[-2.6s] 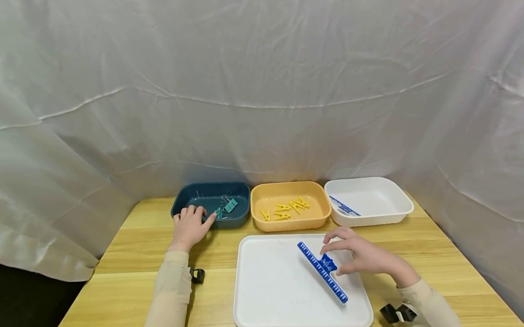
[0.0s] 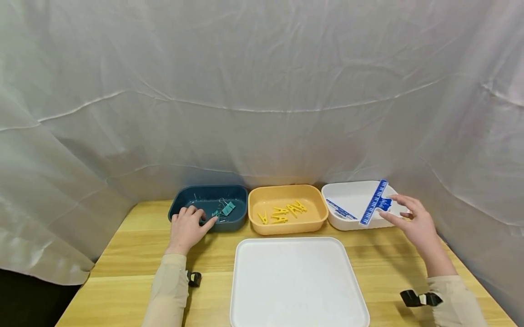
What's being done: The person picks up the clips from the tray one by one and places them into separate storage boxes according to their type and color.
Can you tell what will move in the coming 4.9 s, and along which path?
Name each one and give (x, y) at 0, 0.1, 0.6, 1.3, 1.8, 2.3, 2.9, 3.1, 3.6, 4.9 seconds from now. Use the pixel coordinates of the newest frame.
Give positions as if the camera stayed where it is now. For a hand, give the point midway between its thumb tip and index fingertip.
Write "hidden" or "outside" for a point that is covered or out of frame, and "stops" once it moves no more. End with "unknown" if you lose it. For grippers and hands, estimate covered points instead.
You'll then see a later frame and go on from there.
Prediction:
long blue piano-pattern clip: (375, 203) (377, 202) (381, 200) (375, 199) (371, 193) (368, 194) (366, 202) (366, 203) (367, 208) (365, 208)
right hand: (387, 205) (388, 204) (393, 201) (387, 199) (382, 194) (377, 195) (375, 200) (375, 201) (376, 206) (376, 210)

